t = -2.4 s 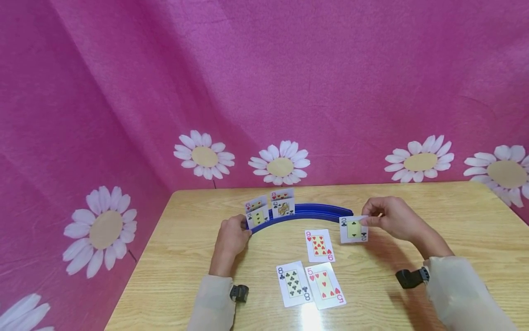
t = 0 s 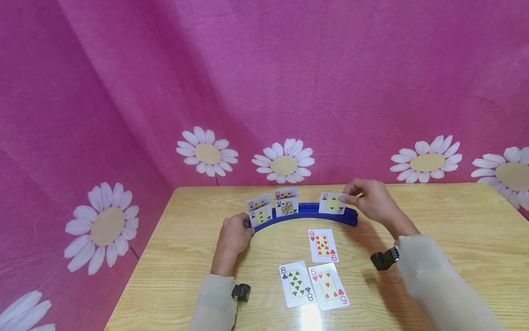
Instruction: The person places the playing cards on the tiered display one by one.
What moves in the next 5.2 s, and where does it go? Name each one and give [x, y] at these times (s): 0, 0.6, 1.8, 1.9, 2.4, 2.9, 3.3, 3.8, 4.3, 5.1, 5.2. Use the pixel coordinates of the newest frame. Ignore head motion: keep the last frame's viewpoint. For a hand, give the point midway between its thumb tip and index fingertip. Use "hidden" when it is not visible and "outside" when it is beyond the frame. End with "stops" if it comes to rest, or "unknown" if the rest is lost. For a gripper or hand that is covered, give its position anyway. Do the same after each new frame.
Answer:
two of spades playing card: [332, 203] [325, 198] [318, 193] stops
right hand: [343, 196] [334, 192] [327, 187] [327, 188] [325, 189] [325, 190] [328, 190] [332, 196] [331, 205] [330, 215] [330, 217]

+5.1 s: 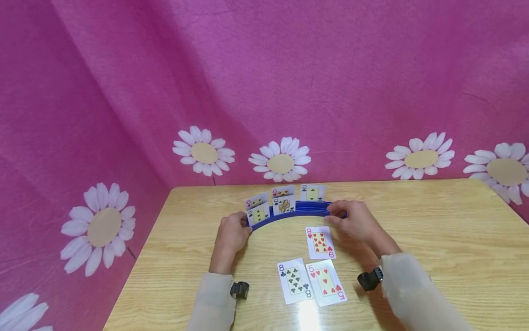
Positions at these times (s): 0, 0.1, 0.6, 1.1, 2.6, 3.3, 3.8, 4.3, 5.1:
nine of hearts playing card: [320, 243] [320, 243] [320, 243] [320, 243] [321, 243] [322, 241] [323, 239] [323, 239] [322, 228]
right hand: [327, 213] [326, 214] [323, 223] [324, 226] [323, 229] [324, 225] [326, 223] [328, 223] [331, 218]

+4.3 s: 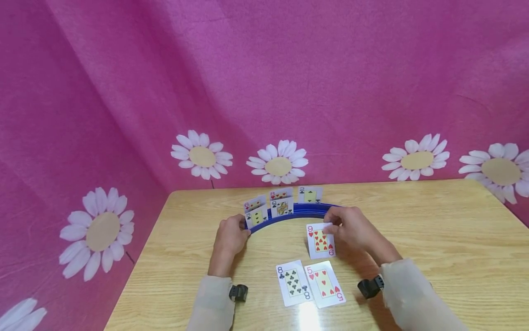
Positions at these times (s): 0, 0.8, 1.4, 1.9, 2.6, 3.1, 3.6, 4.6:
nine of hearts playing card: [321, 240] [320, 229] [319, 223] [316, 213] [313, 205] stops
right hand: [326, 224] [328, 220] [327, 214] [324, 206] [321, 199] stops

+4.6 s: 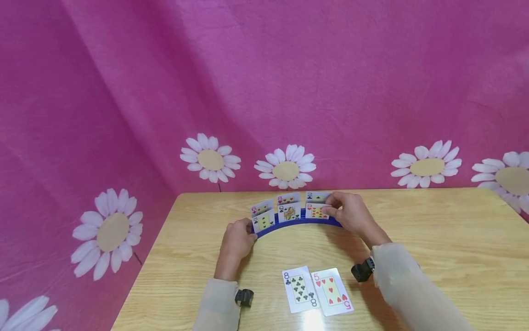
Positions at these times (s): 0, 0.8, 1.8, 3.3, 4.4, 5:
right hand: [325, 207] [335, 210] [335, 223] [334, 255] [330, 272] [333, 271]

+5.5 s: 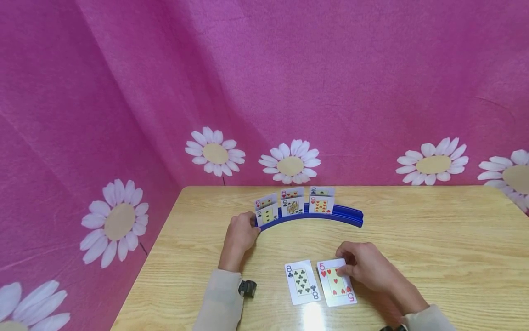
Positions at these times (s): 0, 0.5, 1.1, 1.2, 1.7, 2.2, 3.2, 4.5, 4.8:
five of hearts playing card: [336, 282] [337, 275] [336, 265] [336, 263] [335, 255] [340, 245] [348, 224] [352, 204] [353, 199]
right hand: [337, 260] [340, 255] [343, 250] [343, 249] [345, 244] [349, 237] [356, 216] [361, 198] [362, 194]

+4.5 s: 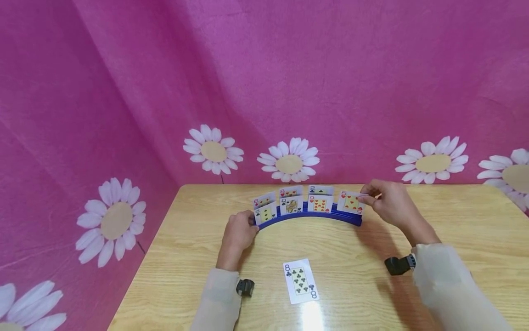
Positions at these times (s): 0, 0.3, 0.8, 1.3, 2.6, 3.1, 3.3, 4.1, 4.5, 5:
right hand: [360, 197] [361, 193] [359, 192] [357, 195] [368, 201] [360, 213] [355, 218] [337, 238] [327, 247] [317, 254]

